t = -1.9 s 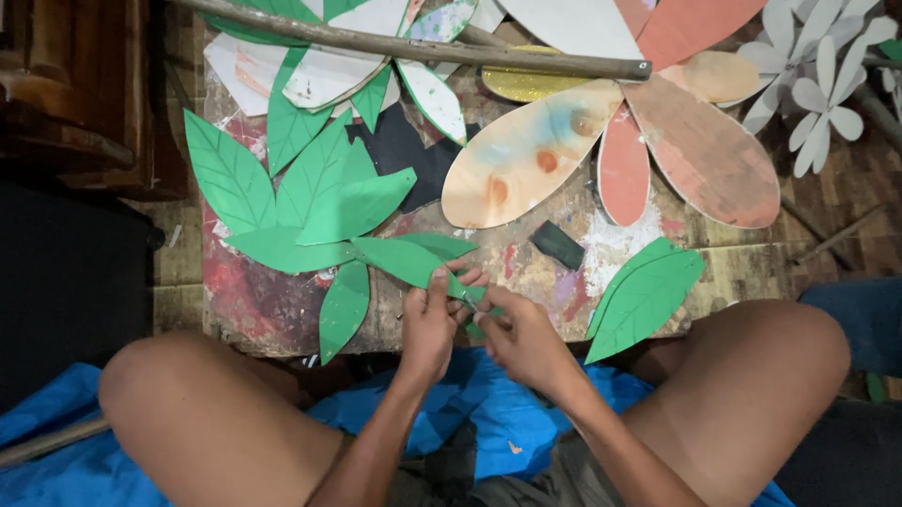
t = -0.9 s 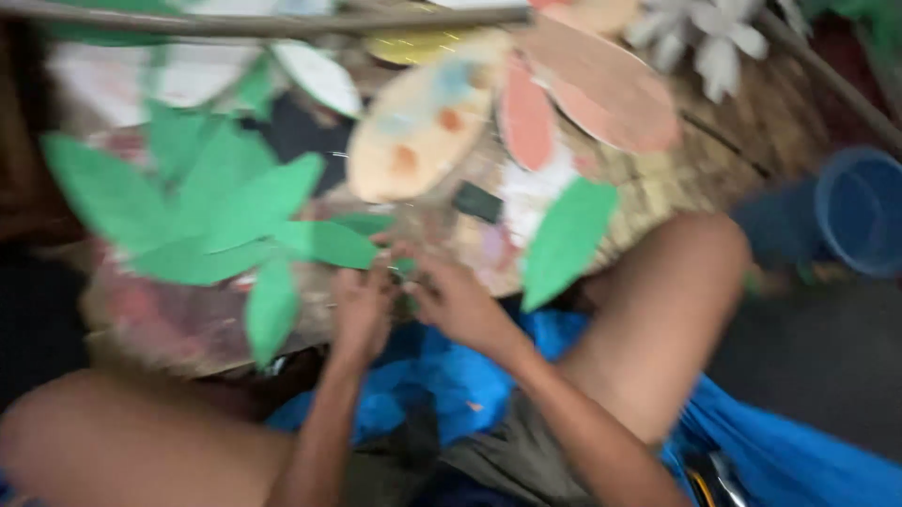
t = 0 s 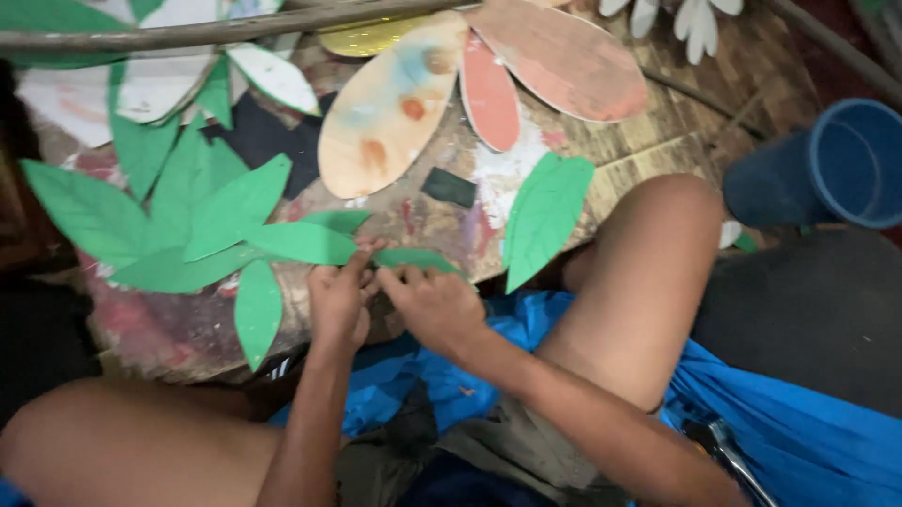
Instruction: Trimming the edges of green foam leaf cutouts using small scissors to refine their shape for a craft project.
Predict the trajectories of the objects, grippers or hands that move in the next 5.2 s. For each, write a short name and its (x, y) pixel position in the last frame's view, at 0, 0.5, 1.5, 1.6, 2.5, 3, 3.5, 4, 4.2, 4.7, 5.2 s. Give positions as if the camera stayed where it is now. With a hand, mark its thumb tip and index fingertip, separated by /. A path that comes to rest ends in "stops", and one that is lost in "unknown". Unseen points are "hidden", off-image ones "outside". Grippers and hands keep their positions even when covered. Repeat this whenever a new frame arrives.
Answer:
bunch of green foam leaves: (355, 251) (340, 254) (335, 253) (333, 252) (304, 261) (308, 256) (315, 256) (321, 264) stops
black-handled screwdriver: hidden hidden (528, 135) (518, 144) (367, 213) stops
black smartphone: hidden hidden hidden hidden (680, 493) (682, 492) outside outside outside stops
left hand: (368, 243)/(368, 238) (356, 245)/(369, 236) (335, 246)/(348, 237) (328, 246)/(344, 237) (292, 248)/(281, 239) (305, 248)/(298, 236) (313, 243)/(306, 233) (314, 252)/(308, 241) stops
right hand: (407, 284)/(400, 275) (392, 279)/(401, 279) (528, 21)/(529, 65) (493, 6)/(488, 25) outside/(706, 483) outside/(710, 504) unknown

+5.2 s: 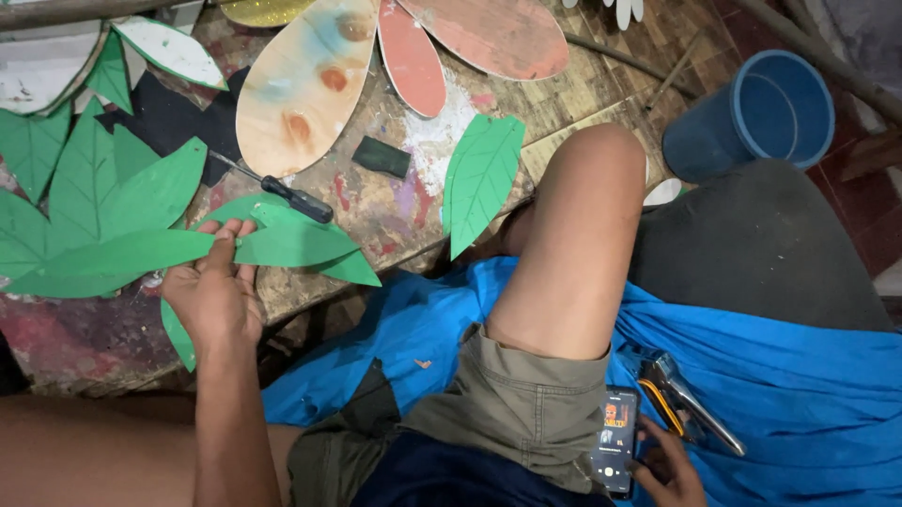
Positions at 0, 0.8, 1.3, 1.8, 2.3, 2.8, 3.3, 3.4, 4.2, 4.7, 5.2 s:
bunch of green foam leaves: (225, 248) (227, 248) (229, 243) (232, 244) (231, 244) (233, 243) (236, 238) (235, 237) (189, 220) (176, 221) (256, 238)
black-handled screwdriver: (278, 189) (278, 189) (278, 189) (278, 189) (278, 189) (278, 189) (278, 189) (278, 189) (278, 189) (269, 179) (425, 132)
black smartphone: (615, 441) (614, 442) (616, 441) (618, 440) (616, 438) (618, 438) (618, 428) (622, 424) hidden hidden hidden
left hand: (219, 236)/(212, 227) (220, 234)/(214, 225) (227, 232)/(220, 219) (228, 232)/(223, 221) (228, 232)/(222, 221) (230, 233)/(224, 221) (218, 230)/(224, 221) (209, 230)/(221, 219) (146, 261)/(144, 249) (71, 231)/(83, 219) (183, 231)/(196, 242)
right hand: (631, 471)/(642, 422) (623, 479)/(640, 420) (625, 459)/(640, 421) (611, 471)/(641, 420) (617, 458)/(638, 420) (616, 453)/(642, 434) (590, 459)/(643, 425) (598, 458)/(650, 422) (385, 277)/(386, 242) (296, 201)/(302, 186) (457, 93)/(440, 98)

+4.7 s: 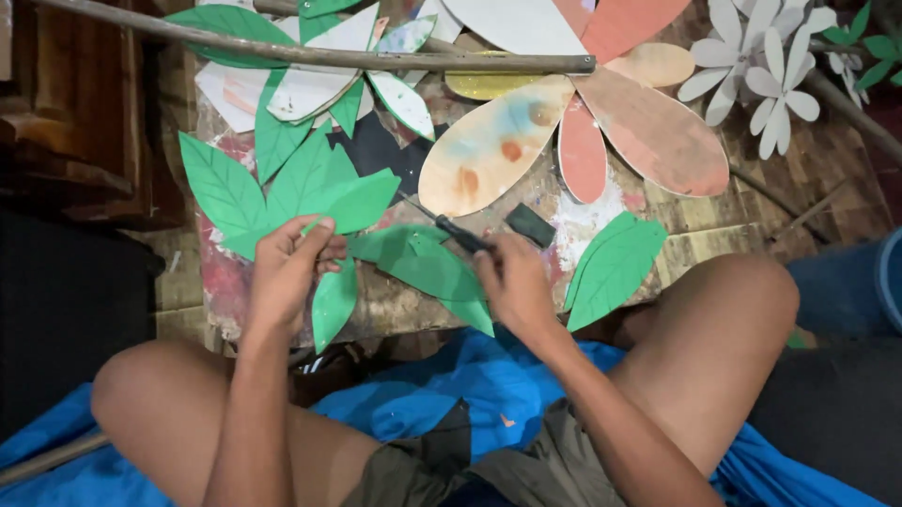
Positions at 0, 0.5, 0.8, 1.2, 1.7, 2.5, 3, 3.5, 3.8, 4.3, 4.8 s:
bunch of green foam leaves: (388, 242) (432, 271) (438, 275) (427, 265) (438, 271) (480, 281) (534, 302) (503, 295) (482, 290) (352, 198) (347, 188)
black-handled screwdriver: (451, 228) (597, 231) (557, 256) (449, 288) (461, 295) (599, 478) outside outside outside (702, 466) (482, 293)
left hand: (327, 228)/(333, 222) (390, 251)/(392, 262) (399, 264)/(391, 253) (382, 270)/(384, 266) (404, 272)/(406, 262) (426, 271)/(425, 260) (443, 280)/(446, 276) (444, 277)/(435, 267) (429, 268)/(424, 259) (314, 212)/(310, 205) (322, 284)/(298, 245)
right hand: (479, 256)/(486, 245) (652, 213)/(632, 212) (586, 213)/(560, 211) (430, 316)/(455, 254) (447, 321)/(471, 269) outside outside outside outside (668, 469)/(724, 415) (462, 302)/(465, 308)

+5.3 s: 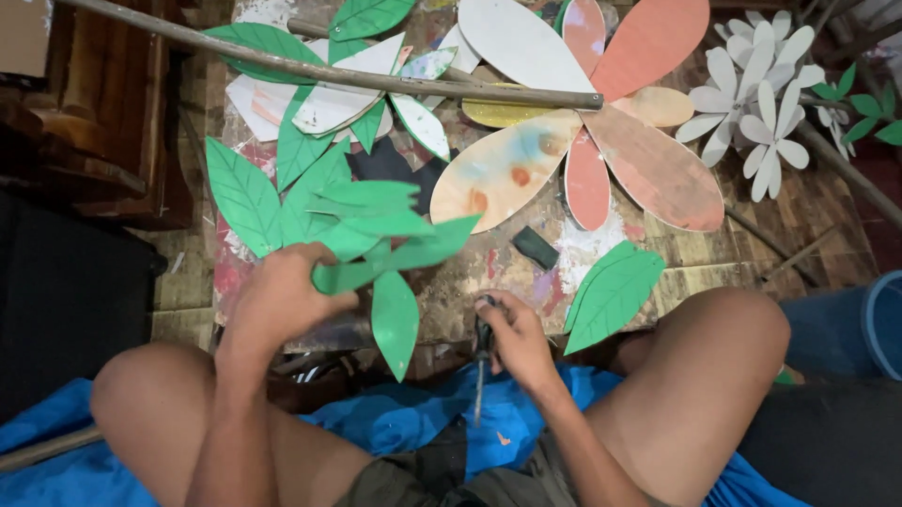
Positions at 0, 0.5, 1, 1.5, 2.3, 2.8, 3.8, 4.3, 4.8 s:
four-leaf green foam cluster: (385, 265) (451, 308) (480, 308) stops
black-handled screwdriver: (482, 349) (602, 315) (536, 348) (519, 361) (496, 354) (489, 354) (508, 362) (507, 357) (483, 341)
left hand: (354, 303)/(329, 271) (417, 347)/(400, 310) (447, 341)/(432, 296) (450, 346)/(471, 291) (453, 347)/(458, 301) (455, 350)/(461, 300) (462, 341)/(460, 304) (475, 332)/(460, 298) (471, 334)/(460, 302)
right hand: (482, 307)/(475, 304) (629, 275)/(615, 279) (552, 364)/(567, 359) (520, 384)/(517, 343) (498, 382)/(496, 339) (498, 369)/(484, 338) (513, 387)/(505, 342) (510, 372)/(503, 336) (487, 386)/(493, 337)

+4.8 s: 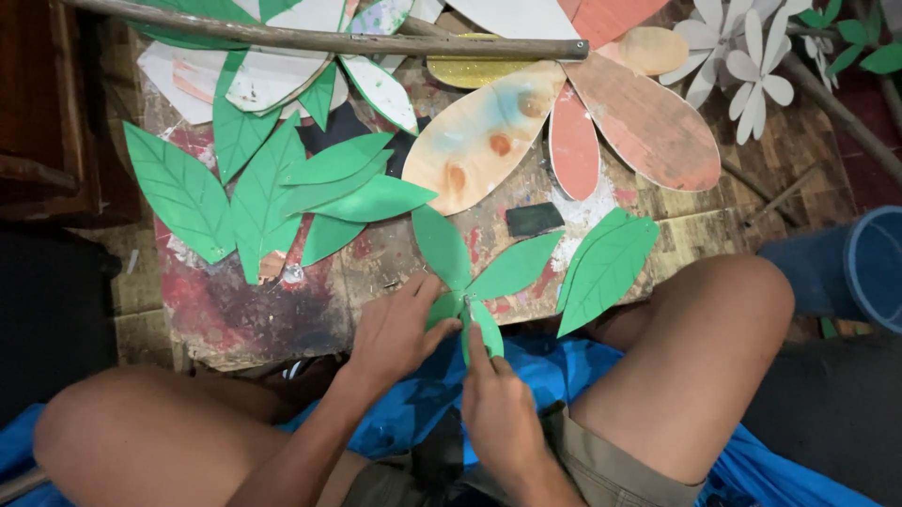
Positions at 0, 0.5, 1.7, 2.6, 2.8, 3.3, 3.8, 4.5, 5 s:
four-leaf green foam cluster: (464, 294) (466, 295) (451, 303) stops
black-handled screwdriver: (468, 331) (470, 328) (483, 356) (468, 329) (464, 327) (462, 325) (460, 331) (459, 313) (464, 322)
left hand: (454, 325)/(440, 290) (452, 328)/(439, 298) (444, 326)/(416, 310) (433, 328)/(415, 328) stops
right hand: (475, 379)/(478, 325) (469, 382)/(476, 328) (487, 379)/(480, 334) (471, 347)/(478, 349) (470, 348)/(478, 349) (462, 341)/(465, 351) (464, 347)/(472, 353) (464, 329)/(473, 332) (468, 341)/(479, 345)

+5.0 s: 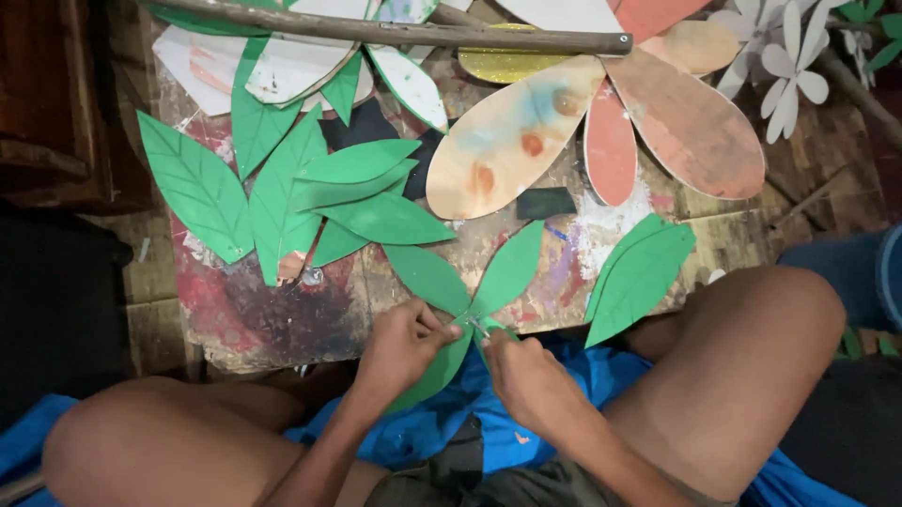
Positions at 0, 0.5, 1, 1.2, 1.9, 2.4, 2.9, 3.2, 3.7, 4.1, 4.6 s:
black-handled screwdriver: (483, 332) (483, 330) (483, 333) (482, 330) (530, 378) (483, 329) (487, 328) (486, 333) (523, 364) (518, 373) (508, 367)
right hand: (487, 353)/(498, 356) (486, 348)/(497, 354) (487, 347)/(498, 360) (485, 345)/(499, 352) (488, 343)/(493, 368) (510, 344)/(509, 346) (529, 332)/(524, 324) (485, 338)/(504, 354) (502, 335)/(500, 349) (494, 344)/(494, 365) (492, 344)/(488, 368)

